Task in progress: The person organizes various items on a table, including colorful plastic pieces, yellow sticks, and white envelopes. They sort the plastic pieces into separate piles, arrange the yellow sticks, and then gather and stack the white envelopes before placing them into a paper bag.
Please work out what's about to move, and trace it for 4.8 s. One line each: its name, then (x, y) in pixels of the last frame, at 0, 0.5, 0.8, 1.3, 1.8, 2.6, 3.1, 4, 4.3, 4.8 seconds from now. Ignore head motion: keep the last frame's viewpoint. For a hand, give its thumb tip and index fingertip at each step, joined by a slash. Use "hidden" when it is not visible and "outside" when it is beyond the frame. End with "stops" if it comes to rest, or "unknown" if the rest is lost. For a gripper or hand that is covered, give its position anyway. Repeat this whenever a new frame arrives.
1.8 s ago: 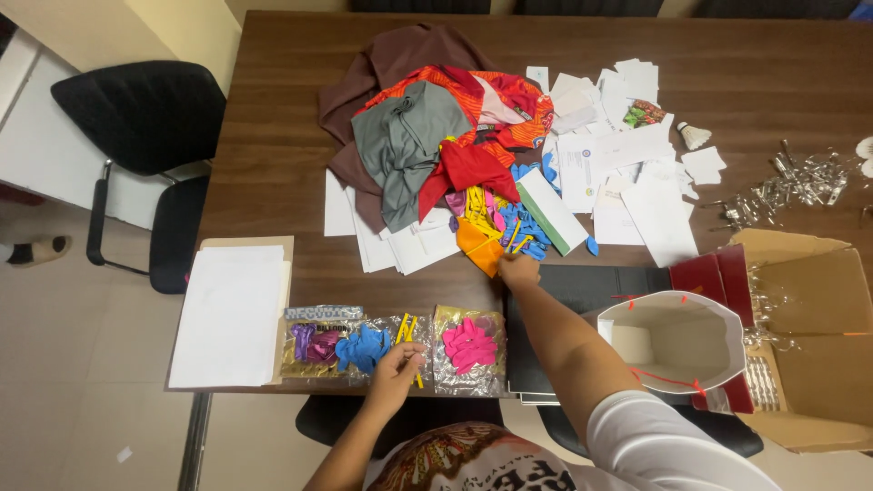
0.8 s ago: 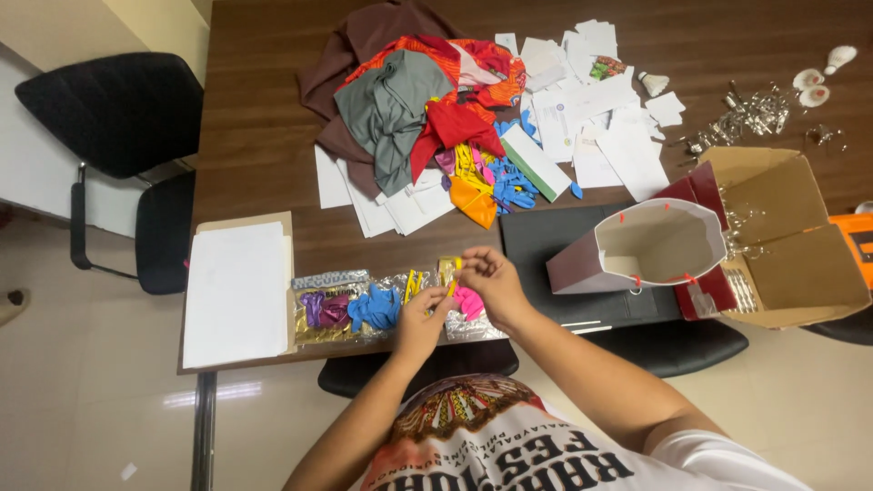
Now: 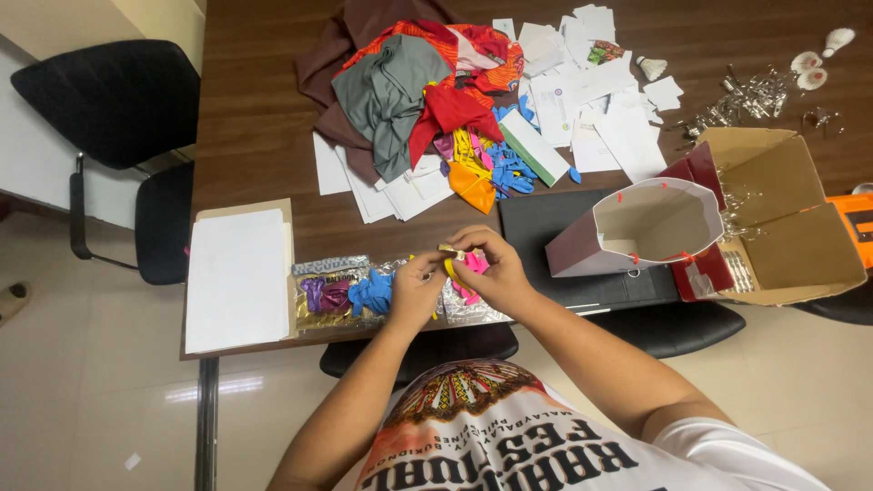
long yellow balloon: (449, 265) (445, 269) (439, 260) (410, 295) (415, 282) (415, 282) (415, 282) hidden hidden hidden
long yellow balloon: hidden hidden hidden hidden hidden hidden (476, 194) (434, 310) (434, 256) (441, 267)
left hand: (448, 266)/(453, 256) (438, 262)/(433, 252) (438, 278)/(449, 276) (418, 313)/(424, 322) (404, 331)/(405, 335) (437, 276)/(443, 274) (424, 273)/(428, 269) (440, 284)/(442, 283) (427, 274)/(438, 276) (440, 292)/(452, 296)
right hand: (459, 263)/(462, 248) (446, 256)/(442, 250) (445, 238)/(441, 240) (411, 294)/(407, 300) (425, 280)/(423, 278) (480, 241)/(475, 237) (455, 199)/(453, 192) (452, 251)/(438, 247) (463, 243)/(452, 246) (444, 250)/(432, 242)

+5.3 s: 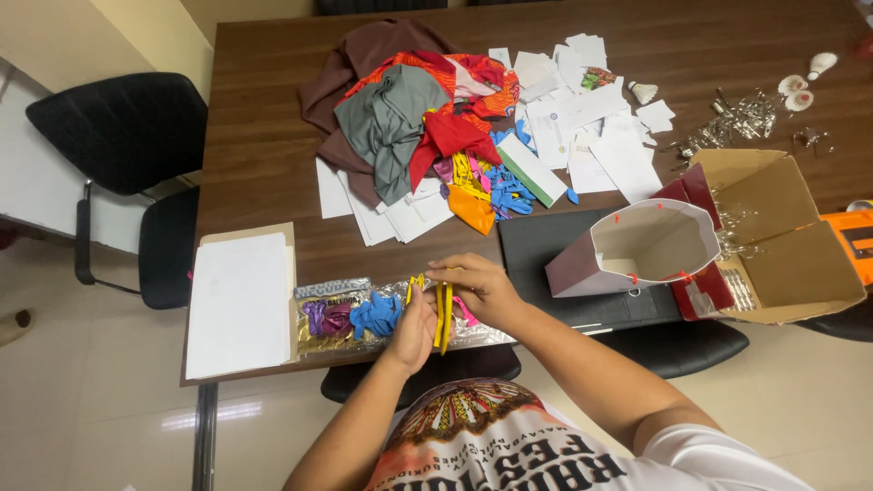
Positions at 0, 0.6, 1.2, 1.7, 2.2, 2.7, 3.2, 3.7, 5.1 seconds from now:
long yellow balloon: (443, 314) (435, 280) (438, 278) (421, 300) (412, 312) (413, 302) (413, 302) hidden hidden
left hand: (412, 285)/(450, 300) (432, 294)/(448, 297) (434, 299)/(449, 295) (418, 322)/(432, 322) (413, 332)/(418, 333) (391, 346)/(392, 335) (436, 331)/(441, 323) (467, 293)/(469, 285) (471, 273)/(464, 258)
right hand: (454, 284)/(430, 273) (439, 274)/(425, 268) (453, 260)/(436, 260) (421, 271)/(422, 271) (414, 276)/(418, 278) (454, 310)/(455, 302) (495, 314)/(493, 304) (505, 243)/(501, 235) (500, 237)/(495, 231)

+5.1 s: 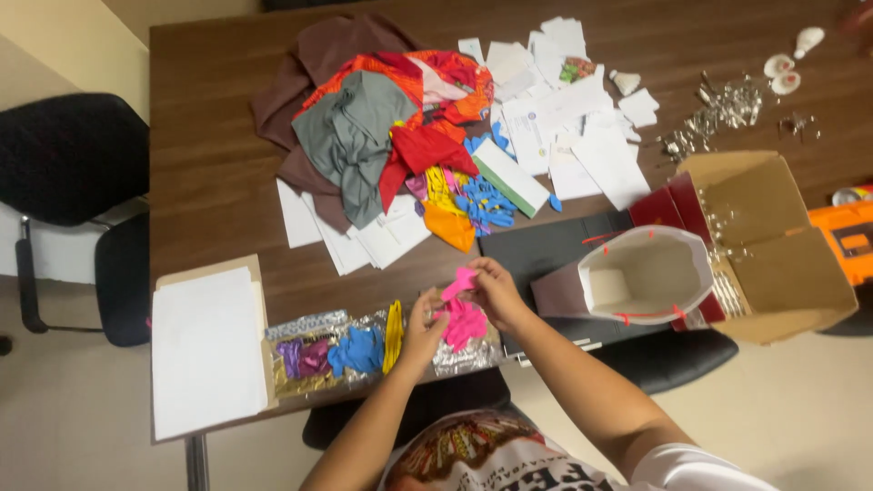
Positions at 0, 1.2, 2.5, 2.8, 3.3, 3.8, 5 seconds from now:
pink balloon: (460, 284) (461, 312) hidden hidden hidden hidden hidden
pink balloon: hidden hidden (460, 139) (450, 151) (471, 162) (447, 321) (462, 319)
red cloth: (426, 150) (426, 150) (390, 166) (384, 192) stops
left hand: (447, 311)/(439, 293) (443, 343)/(425, 320) (427, 267)/(424, 255) (428, 245)/(427, 233) (432, 261)/(432, 248) (447, 341)/(439, 316) (439, 341)/(434, 327)
right hand: (476, 273)/(470, 266) (482, 334)/(492, 317) (408, 159)/(398, 151) (448, 163)/(458, 158) (472, 167)/(473, 171) (451, 332)/(441, 327) (488, 317)/(497, 300)

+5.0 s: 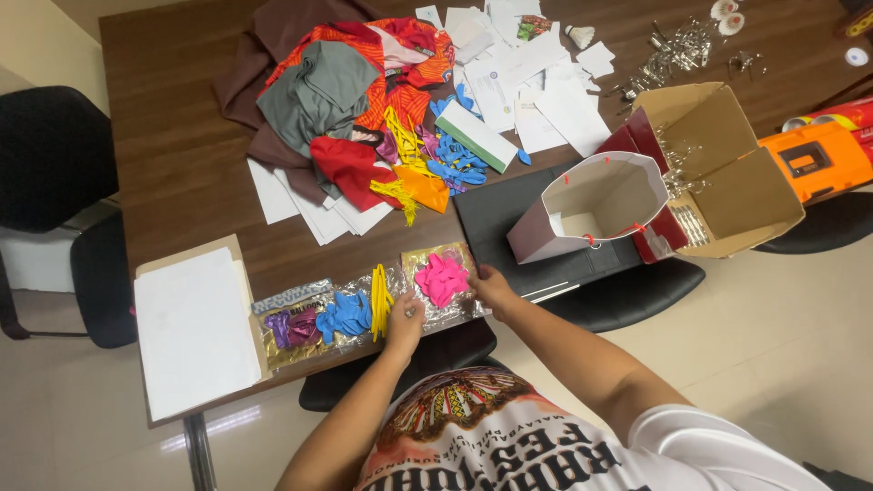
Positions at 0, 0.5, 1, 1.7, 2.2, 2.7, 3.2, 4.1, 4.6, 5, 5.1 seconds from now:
paper bag with red handles: (597, 203) (597, 203) (597, 203) (597, 203) (617, 203) (594, 215) stops
left hand: (421, 304)/(415, 292) (389, 348)/(392, 330) (446, 324)/(450, 309) (545, 292)/(541, 279) (584, 224)/(559, 200) (571, 220)/(550, 204) (532, 174)/(532, 170) (530, 140)/(529, 137) (528, 153)/(526, 150) (518, 171)/(515, 166) (517, 173)/(514, 168)
right hand: (467, 277)/(475, 261) (514, 321)/(509, 311) (529, 297)/(523, 287) (677, 240)/(677, 231) (698, 187)/(669, 176) (680, 199)/(664, 189) (696, 168)/(682, 162) (581, 133)/(581, 125) (589, 126)/(591, 113) (582, 139)/(601, 112) (583, 139)/(597, 113)

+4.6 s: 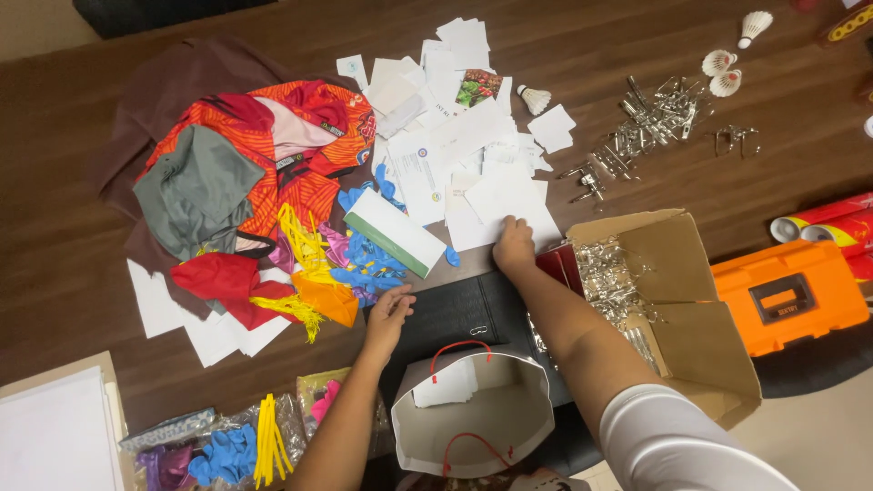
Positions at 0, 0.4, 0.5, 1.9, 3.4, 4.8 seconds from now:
plain white envelope: (511, 209) (498, 223) (493, 225) (435, 341) (417, 281) (401, 302)
plain white envelope: hidden hidden hidden (515, 280) (537, 269) (400, 332)
left hand: (407, 300)/(410, 288) (393, 325)/(395, 312) (391, 327)/(393, 314) (420, 388)/(427, 364) (406, 322)/(410, 306) (409, 369)/(391, 328)
right hand: (501, 242)/(506, 222) (491, 260)/(516, 224) (491, 261)/(511, 227) (514, 354)/(505, 337) (538, 282)/(544, 253) (554, 313)/(557, 288)

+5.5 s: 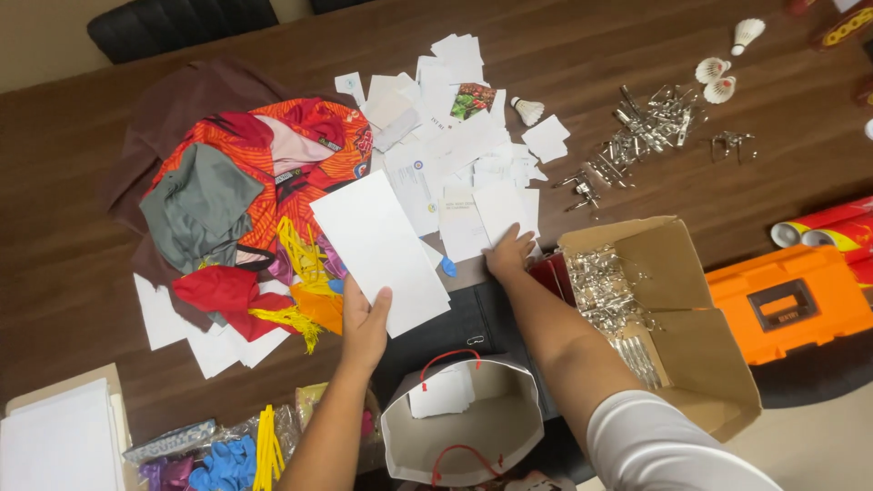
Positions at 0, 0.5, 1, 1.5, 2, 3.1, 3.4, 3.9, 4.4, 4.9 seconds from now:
plain white envelope: (383, 261) (383, 265) (389, 306) hidden hidden hidden hidden hidden hidden hidden
plain white envelope: (379, 251) (380, 259) (397, 303) (439, 347) (439, 365) hidden hidden hidden hidden hidden
white envelope with small print: (505, 215) (481, 196) (591, 241) (561, 336) (480, 351) (327, 308) (312, 297) (319, 298) (327, 292) (406, 313)
white envelope with green stripe: (430, 255) (430, 255) (430, 255) (430, 255) (430, 255) (430, 255) (364, 244) (363, 230) (456, 247) outside
left hand: (387, 290)/(371, 260) (386, 296)/(370, 264) (390, 336)/(379, 295) (433, 386)/(436, 341) (461, 403)/(464, 362) (329, 354)/(333, 332) (316, 338)/(319, 320) (321, 337)/(322, 317) (329, 345)/(328, 318) (397, 374)/(396, 335)
right hand: (484, 251)/(519, 223) (500, 234)/(500, 211) (592, 294)/(597, 259) (574, 380)/(571, 341) (499, 397)/(508, 351) (446, 263)/(442, 251) (405, 282)/(396, 245) (402, 265)/(400, 233) (492, 265)/(488, 235) (558, 372)/(566, 327)

